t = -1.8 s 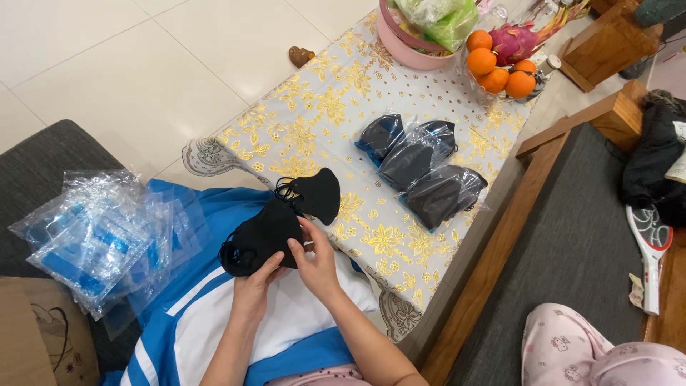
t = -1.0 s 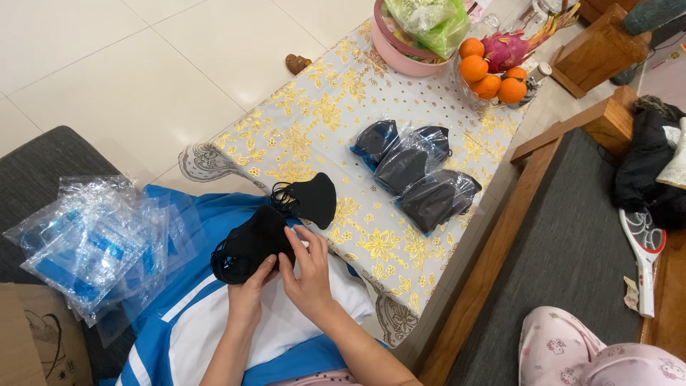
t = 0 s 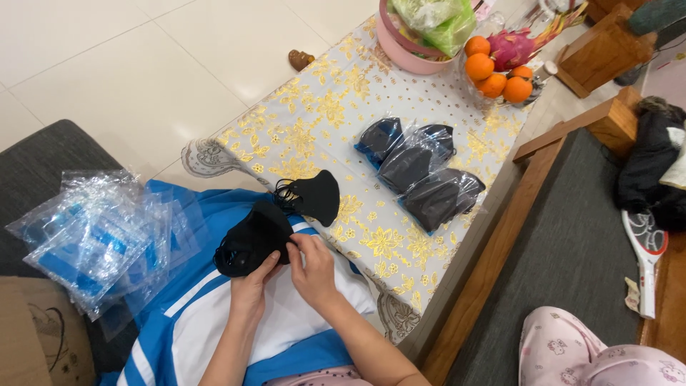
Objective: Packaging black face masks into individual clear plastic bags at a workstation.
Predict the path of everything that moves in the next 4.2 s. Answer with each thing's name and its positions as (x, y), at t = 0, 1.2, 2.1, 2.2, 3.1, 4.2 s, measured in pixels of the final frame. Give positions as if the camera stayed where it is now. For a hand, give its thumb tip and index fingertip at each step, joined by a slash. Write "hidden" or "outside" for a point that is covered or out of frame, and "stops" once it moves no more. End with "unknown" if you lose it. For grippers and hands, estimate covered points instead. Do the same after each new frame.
black face mask: (272, 221) (313, 195) (314, 193) (314, 193) (314, 193) hidden
right hand: (291, 244)/(291, 239) (329, 208)/(341, 200) (288, 236)/(295, 207) (288, 233)/(295, 203) (281, 226)/(279, 219) (329, 212)/(329, 212)

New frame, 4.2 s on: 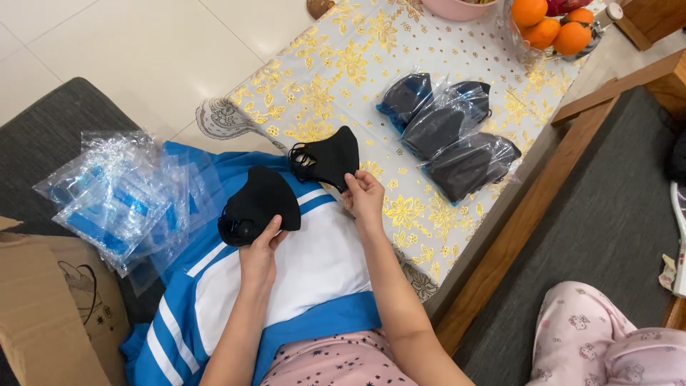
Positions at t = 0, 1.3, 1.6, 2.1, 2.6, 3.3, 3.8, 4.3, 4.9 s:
stack of black face masks: (259, 206) (277, 205) (280, 207) (277, 213) (263, 210) (264, 208) (260, 208) (266, 206) (279, 209)
black face mask: hidden hidden hidden hidden (287, 190) (301, 192) (330, 159) stops
left hand: (283, 212)/(270, 207) (294, 219)/(283, 199) (295, 219)/(283, 199) (300, 222)/(288, 205) (288, 216)/(278, 202) (286, 214)/(270, 208) (282, 212)/(265, 208) (284, 218)/(265, 198) (296, 221)/(287, 202)
right hand: (347, 176)/(347, 176) (299, 213)/(307, 180) (302, 199)/(311, 165) (301, 192)/(300, 184) (299, 216)/(300, 211) (323, 192)/(321, 184) (349, 174)/(351, 170) (345, 174)/(357, 161) (304, 210)/(310, 177)

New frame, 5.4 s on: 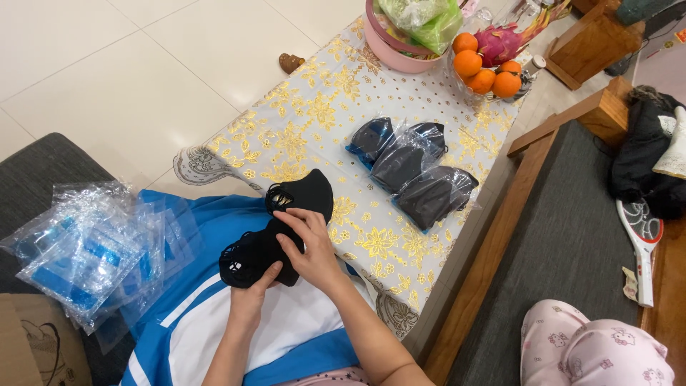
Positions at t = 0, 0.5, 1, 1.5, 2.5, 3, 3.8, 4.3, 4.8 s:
stack of black face masks: (257, 255) (248, 253) (246, 252) (240, 249) (252, 253) (253, 254) (250, 254) (243, 254) (229, 254)
black face mask: hidden (268, 230) (266, 229) (305, 195) (308, 195) (308, 195) (308, 195) (308, 195) hidden
black face mask: hidden hidden hidden hidden hidden hidden (272, 230) (266, 226) (304, 198)
left hand: (279, 263)/(265, 244) (270, 259)/(260, 243) (276, 258)/(261, 252) (265, 252)/(249, 248) (271, 265)/(259, 248) (270, 269)/(257, 250) (272, 266)/(262, 251) (274, 264)/(264, 256) (250, 261)/(238, 254)
right hand: (280, 235)/(275, 213) (277, 243)/(277, 239) (284, 247)/(283, 240) (324, 209)/(325, 207) (292, 242)/(297, 220) (281, 249)/(287, 211) (276, 243)/(283, 241) (282, 247)/(281, 240) (323, 212)/(323, 212)

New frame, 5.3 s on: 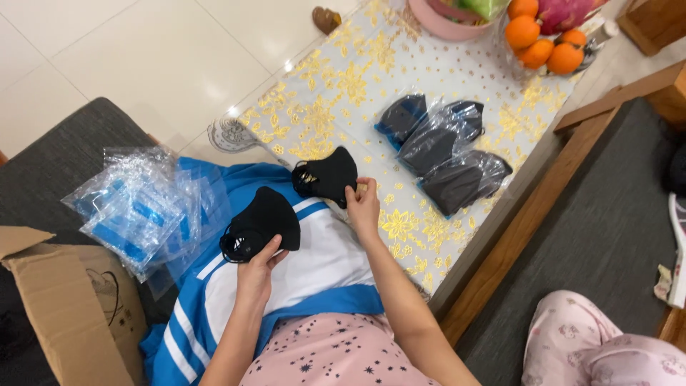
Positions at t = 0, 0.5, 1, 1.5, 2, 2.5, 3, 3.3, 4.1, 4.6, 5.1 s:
stack of black face masks: (262, 225) (275, 222) (278, 231) (276, 235) (259, 229) (259, 225) (255, 225) (258, 224) (274, 229) (278, 234) (281, 239)
black face mask: hidden hidden hidden hidden (281, 212) (298, 205) (330, 175) stops
left hand: (281, 235)/(271, 225) (292, 235)/(283, 217) (295, 242)/(285, 222) (295, 244)/(285, 226) (283, 235)/(275, 222) (282, 236)/(270, 224) (276, 234)/(265, 226) (276, 238)/(262, 220) (290, 242)/(282, 226) (296, 245)/(287, 230) (298, 248)/(287, 231)
right hand: (348, 188)/(358, 182) (300, 225)/(306, 193) (299, 218)/(297, 189) (294, 214)/(302, 215) (295, 236)/(294, 231) (319, 209)/(323, 200) (347, 189)/(352, 183) (348, 189)/(356, 183) (299, 229)/(300, 199) (301, 215)/(295, 192) (303, 208)/(298, 204)

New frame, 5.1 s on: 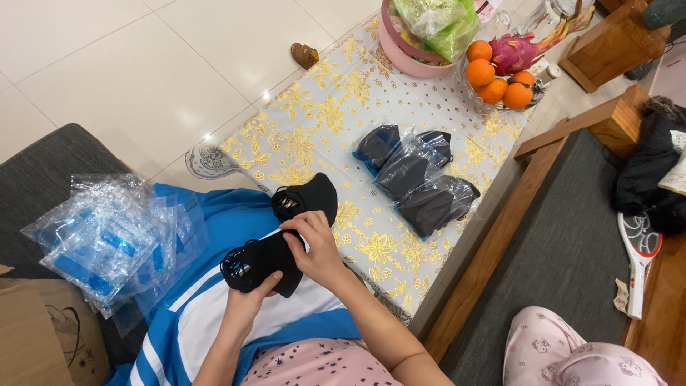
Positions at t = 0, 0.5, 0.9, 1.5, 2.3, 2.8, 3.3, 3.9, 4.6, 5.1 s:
stack of black face masks: (263, 264) (259, 264) (251, 259) (247, 251) (243, 251) (250, 250) (251, 257) (248, 272) (244, 261) (237, 261)
black face mask: hidden hidden (271, 240) (289, 219) (311, 200) (309, 201) (309, 201) (309, 201) (309, 201) hidden
black face mask: hidden hidden hidden hidden hidden hidden hidden hidden (278, 240) (311, 198)
left hand: (279, 273)/(268, 256) (277, 274)/(267, 259) (271, 268)/(263, 256) (271, 260)/(260, 251) (261, 265)/(252, 251) (269, 263)/(260, 248) (270, 262)/(259, 256) (271, 269)/(263, 269) (263, 266)/(253, 260) (253, 265)/(242, 260)
right hand: (285, 232)/(281, 228) (280, 238)/(279, 237) (280, 255)/(280, 242) (305, 232)/(310, 227) (327, 213)/(337, 200) (280, 248)/(282, 221) (286, 245)/(285, 219) (266, 244)/(258, 231) (302, 238)/(303, 232) (333, 210)/(336, 205)

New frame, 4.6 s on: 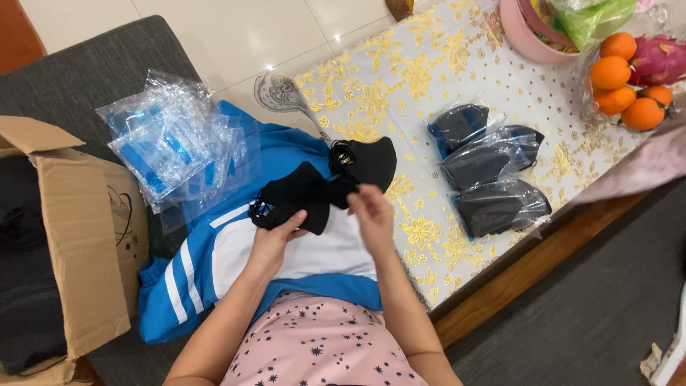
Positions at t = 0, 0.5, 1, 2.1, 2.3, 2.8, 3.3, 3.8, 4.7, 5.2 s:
stack of black face masks: (289, 200) (283, 198) (290, 201) (318, 217) (319, 218) (299, 208) (293, 203) (286, 194) (294, 196) (305, 198)
black face mask: (330, 192) (370, 159) (371, 160) (373, 162) (373, 162) (373, 162) (373, 162) hidden hidden hidden
black face mask: hidden hidden hidden hidden hidden (325, 195) (321, 190) (371, 154) (367, 162) (370, 161)
left hand: (306, 211)/(297, 203) (297, 208)/(288, 200) (304, 211)/(294, 205) (330, 228)/(326, 216) (329, 230)/(325, 221) (317, 217)/(314, 208) (317, 216)/(313, 204) (302, 209)/(295, 197) (310, 210)/(301, 198) (318, 209)/(313, 199)
right hand: (351, 196)/(354, 190) (388, 177)/(391, 173) (389, 177)/(394, 171) (344, 206)/(351, 178) (347, 198)/(348, 178) (330, 208)/(335, 200) (334, 210)/(330, 205) (379, 177)/(379, 176) (381, 183)/(394, 170) (343, 200)/(351, 179)

